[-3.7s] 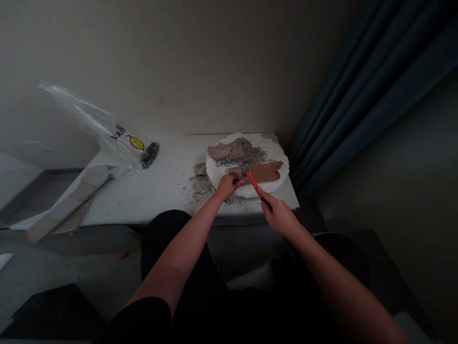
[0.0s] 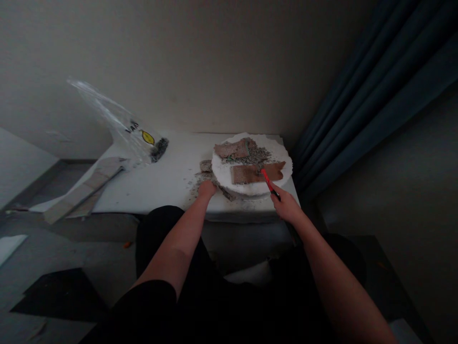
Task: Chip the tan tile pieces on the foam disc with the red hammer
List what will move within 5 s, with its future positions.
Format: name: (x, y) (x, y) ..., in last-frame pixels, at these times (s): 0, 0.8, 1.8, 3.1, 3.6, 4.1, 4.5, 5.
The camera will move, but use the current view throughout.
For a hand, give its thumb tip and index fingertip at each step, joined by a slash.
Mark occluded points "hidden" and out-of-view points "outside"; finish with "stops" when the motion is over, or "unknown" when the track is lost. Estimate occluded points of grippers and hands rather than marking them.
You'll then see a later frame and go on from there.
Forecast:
red hammer with black grip: (269, 182) (269, 182) (269, 182) (260, 182) (260, 180) (257, 187) (255, 188) (272, 169)
left hand: (216, 185)/(213, 185) (233, 169)/(234, 166) (247, 178)/(247, 178) (248, 180)/(247, 182) (249, 180)/(248, 182) (235, 175)/(241, 172) (234, 177)/(240, 175) (228, 174)/(229, 165)
right hand: (272, 196)/(268, 182) (273, 197)/(269, 182) (273, 197)/(269, 182) (265, 202)/(260, 184) (265, 202)/(261, 184) (264, 206)/(259, 187) (262, 207)/(257, 190) (273, 181)/(274, 168)

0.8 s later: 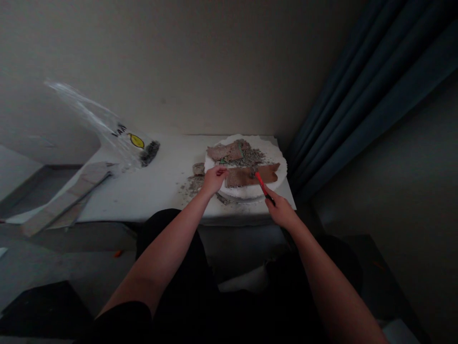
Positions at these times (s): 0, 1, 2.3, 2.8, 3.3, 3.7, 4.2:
red hammer with black grip: (263, 184) (263, 184) (253, 185) (253, 184) (250, 190) (248, 192) (266, 171)
left hand: (227, 172)/(227, 169) (241, 181)/(241, 181) (242, 183)/(241, 185) (243, 183)/(242, 184) (228, 179)/(235, 175) (227, 180)/(234, 177) (222, 177)/(223, 168)
right hand: (267, 200)/(263, 185) (267, 200)/(263, 184) (259, 206)/(254, 188) (259, 206)/(255, 187) (258, 210)/(253, 191) (256, 211)/(251, 193) (267, 184)/(268, 170)

